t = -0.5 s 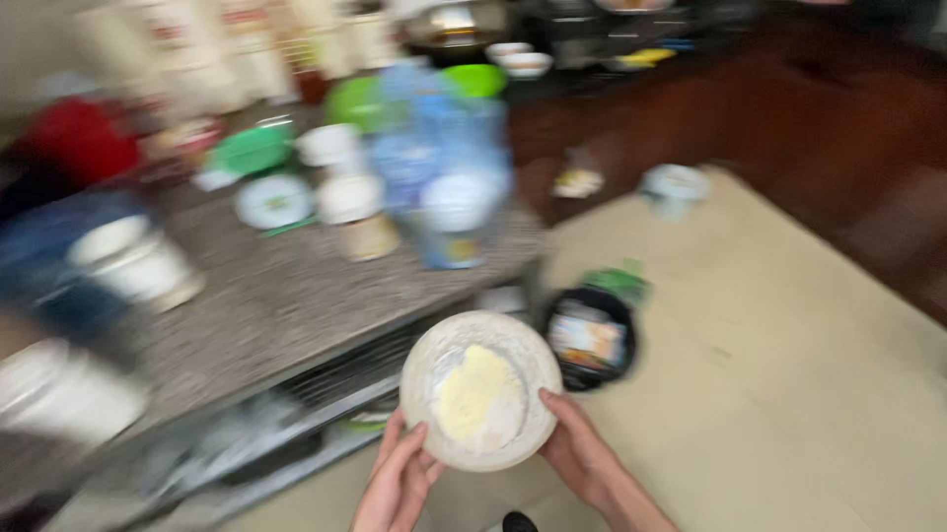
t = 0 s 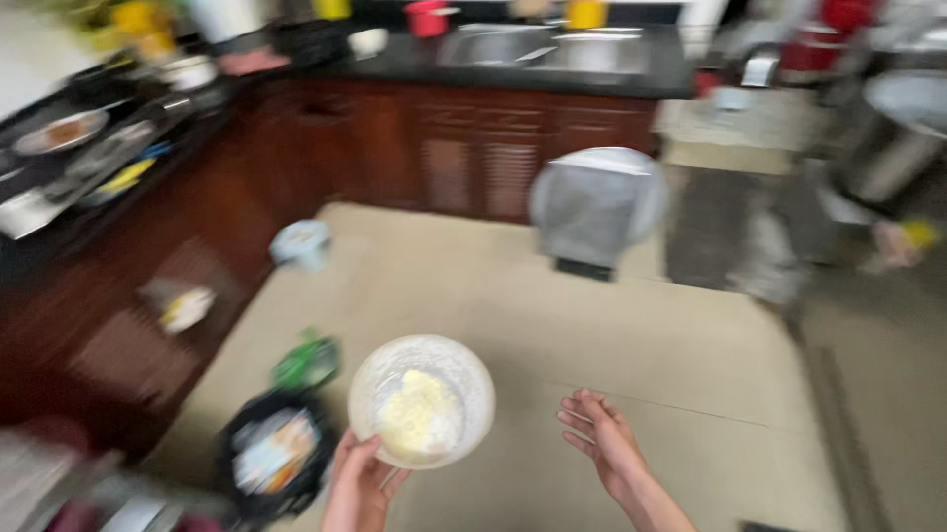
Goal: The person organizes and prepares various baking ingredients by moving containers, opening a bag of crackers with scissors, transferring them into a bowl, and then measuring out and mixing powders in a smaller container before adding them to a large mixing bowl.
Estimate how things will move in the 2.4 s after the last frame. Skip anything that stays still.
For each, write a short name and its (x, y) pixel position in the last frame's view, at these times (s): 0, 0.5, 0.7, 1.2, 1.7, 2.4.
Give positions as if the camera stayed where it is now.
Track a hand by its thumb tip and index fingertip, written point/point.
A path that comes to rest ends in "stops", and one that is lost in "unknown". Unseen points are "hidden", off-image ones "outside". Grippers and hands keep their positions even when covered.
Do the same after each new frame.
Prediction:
small plastic bowl of yellow and white powder: (422, 400) (677, 192) (733, 148) (835, 71) (892, 29) (895, 106)
left hand: (377, 442)/(365, 420) (643, 196)/(634, 196) (699, 149)/(693, 148) (801, 66)/(794, 69) (873, 14)/(849, 27) (902, 102)/(900, 96)
right hand: (583, 391)/(573, 395) (822, 253)/(810, 262) (859, 204)/(844, 214) (894, 126)/(881, 131) (929, 84)/(918, 88) outside

